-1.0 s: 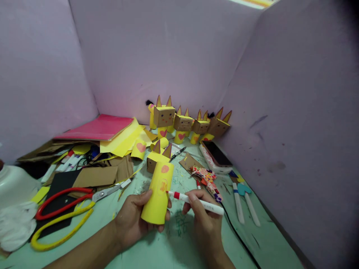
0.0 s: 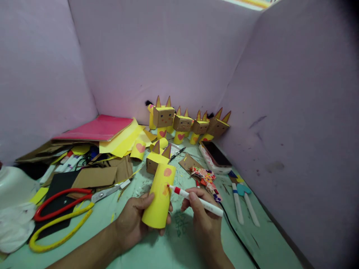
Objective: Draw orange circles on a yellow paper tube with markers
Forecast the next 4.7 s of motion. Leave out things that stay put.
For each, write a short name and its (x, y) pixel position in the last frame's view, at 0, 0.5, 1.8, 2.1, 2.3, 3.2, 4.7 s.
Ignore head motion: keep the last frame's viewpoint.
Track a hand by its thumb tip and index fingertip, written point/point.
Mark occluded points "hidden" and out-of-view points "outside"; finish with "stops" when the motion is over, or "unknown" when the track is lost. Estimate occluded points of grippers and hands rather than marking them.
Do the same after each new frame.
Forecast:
right hand: (191, 193)/(185, 197) (188, 196)/(183, 202) (186, 199)/(183, 200) (186, 201)/(181, 201) (186, 200)/(182, 199) (188, 197)/(184, 197) (189, 199)/(183, 201)

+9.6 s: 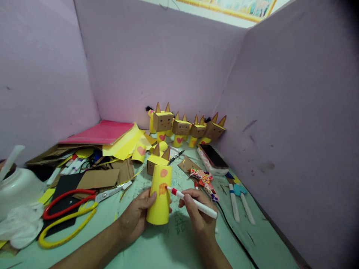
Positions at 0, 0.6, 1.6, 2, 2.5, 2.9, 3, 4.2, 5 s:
right hand: (186, 196)/(181, 198) (184, 195)/(181, 197) (185, 196)/(182, 202) (187, 196)/(183, 202) (185, 197)/(182, 205) (186, 196)/(182, 204) (187, 197)/(183, 203) (182, 199)/(178, 206) (184, 200)/(183, 199)

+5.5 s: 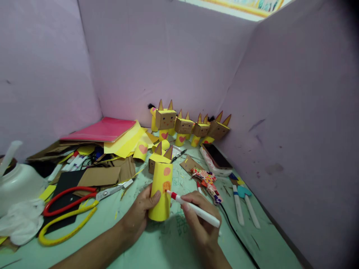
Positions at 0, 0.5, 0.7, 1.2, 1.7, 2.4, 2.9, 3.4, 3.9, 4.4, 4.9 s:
left hand: (165, 190)/(167, 186) (164, 190)/(168, 185) (164, 190)/(167, 186) (163, 189)/(167, 186) (163, 191)/(167, 188) (164, 191)/(167, 189) (168, 196)/(168, 186) (168, 198)/(167, 187) (168, 199)/(167, 187) stops

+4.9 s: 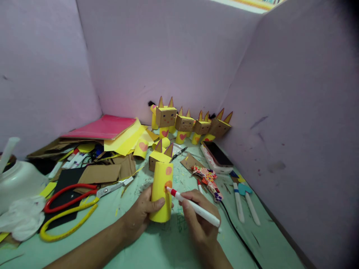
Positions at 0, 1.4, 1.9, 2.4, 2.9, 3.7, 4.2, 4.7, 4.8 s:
white marker with red tip: (193, 205) (209, 199) (201, 204) (196, 207) (198, 206) (196, 205) (197, 204) stops
left hand: (168, 199)/(169, 189) (165, 192)/(167, 184) (169, 195)/(171, 186) stops
right hand: (186, 202)/(180, 201) (202, 193)/(197, 192) (193, 199)/(188, 198) (188, 203)/(183, 201) (190, 200)/(184, 201) (189, 199)/(183, 202) (190, 198)/(184, 200) stops

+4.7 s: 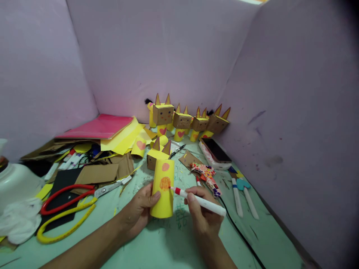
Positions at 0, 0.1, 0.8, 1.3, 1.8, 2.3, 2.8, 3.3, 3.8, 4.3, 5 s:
white marker with red tip: (198, 200) (197, 201) (198, 198) (199, 198) (197, 198) (198, 205) (194, 204) (193, 204) (192, 205) (199, 201) (195, 201)
right hand: (190, 194)/(185, 197) (190, 195)/(184, 199) (189, 193)/(184, 194) (190, 192)/(185, 193) (189, 193)/(183, 195) (188, 200)/(184, 198) (186, 199)/(181, 198) (184, 200)/(179, 198) (185, 199)/(179, 201) (191, 194)/(185, 198) (188, 194)/(182, 198)

